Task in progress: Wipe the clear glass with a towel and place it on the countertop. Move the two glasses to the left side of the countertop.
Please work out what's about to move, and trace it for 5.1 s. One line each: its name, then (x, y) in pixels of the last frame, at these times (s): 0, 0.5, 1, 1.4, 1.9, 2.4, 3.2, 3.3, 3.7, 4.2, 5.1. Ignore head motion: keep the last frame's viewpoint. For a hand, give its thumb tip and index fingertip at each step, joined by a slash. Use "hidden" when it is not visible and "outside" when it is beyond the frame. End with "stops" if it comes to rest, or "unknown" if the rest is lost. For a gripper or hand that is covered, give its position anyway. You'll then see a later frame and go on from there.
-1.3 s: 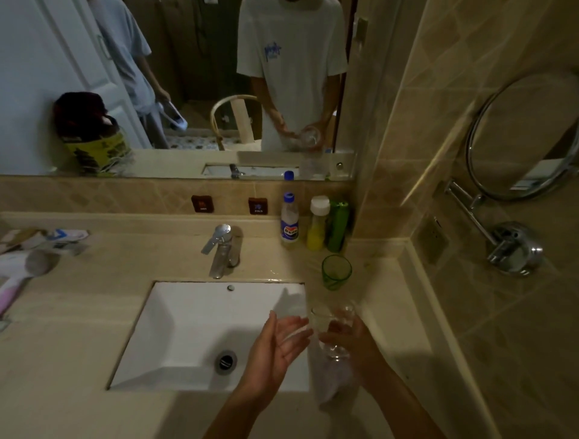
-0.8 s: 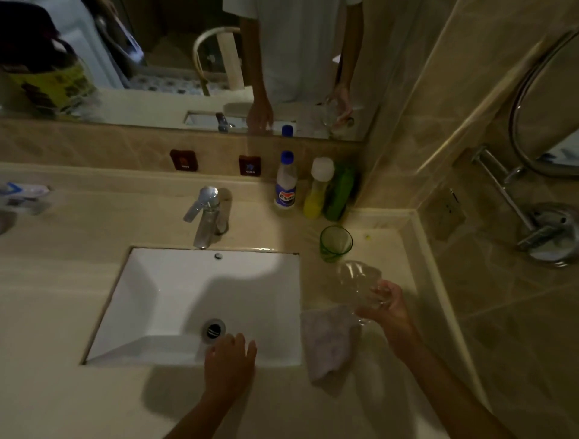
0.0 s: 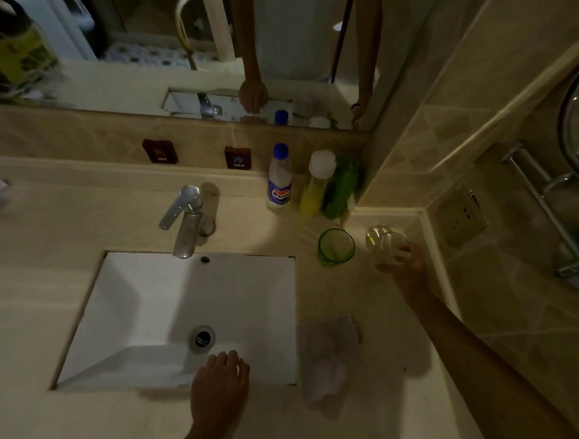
clear glass: (389, 249) (390, 248) (391, 258) (390, 251) (400, 247) (322, 305) (29, 251) (27, 240) (45, 214) (65, 207) (54, 204)
green glass: (336, 248) (336, 248) (336, 248) (337, 244) (323, 249) (218, 310) outside outside outside outside outside
left hand: (237, 371)/(234, 382) (234, 352)/(234, 364) (351, 290)/(309, 247) (354, 266)/(323, 235) (341, 273)/(310, 242) (252, 333)/(211, 294) outside outside outside (15, 224)/outside outside/(23, 188)
right hand: (377, 266)/(399, 246) (373, 266)/(398, 251) (383, 276)/(400, 259) (376, 260)/(395, 245) (382, 264)/(405, 238) (296, 339)/(321, 281) (3, 281)/(38, 235) (0, 269)/(41, 226) (23, 238)/(57, 203) (46, 226)/(79, 195) (51, 223)/(46, 184)

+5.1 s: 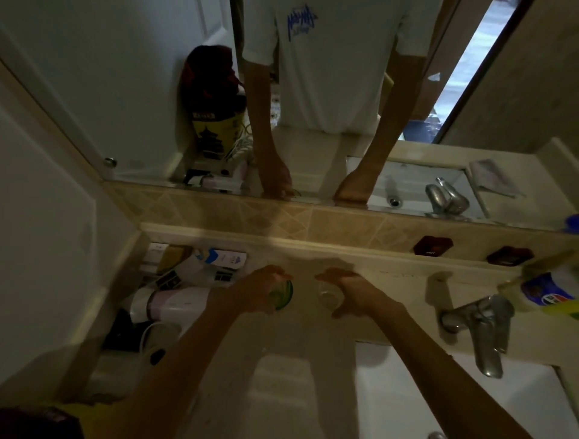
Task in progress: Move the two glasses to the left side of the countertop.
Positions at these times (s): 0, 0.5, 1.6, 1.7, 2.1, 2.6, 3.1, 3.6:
clear glass: (332, 295) (333, 295) (336, 292) (336, 292) (336, 294) (342, 300) (380, 297) (389, 304)
green glass: (277, 293) (281, 293) (291, 287) (290, 286) (292, 289) (291, 292) (292, 291) (295, 295)
left hand: (277, 309)/(288, 271) (283, 318)/(285, 268) (305, 304)/(286, 265) (307, 301)/(281, 263) (296, 310)/(295, 264) (300, 320)/(277, 283) (304, 316)/(282, 285) (298, 321)/(278, 285)
right hand: (335, 317)/(317, 271) (338, 323)/(318, 269) (322, 294)/(345, 272) (322, 293)/(346, 271) (328, 310)/(329, 267) (325, 315)/(352, 276) (363, 316)/(385, 289) (372, 323)/(393, 295)

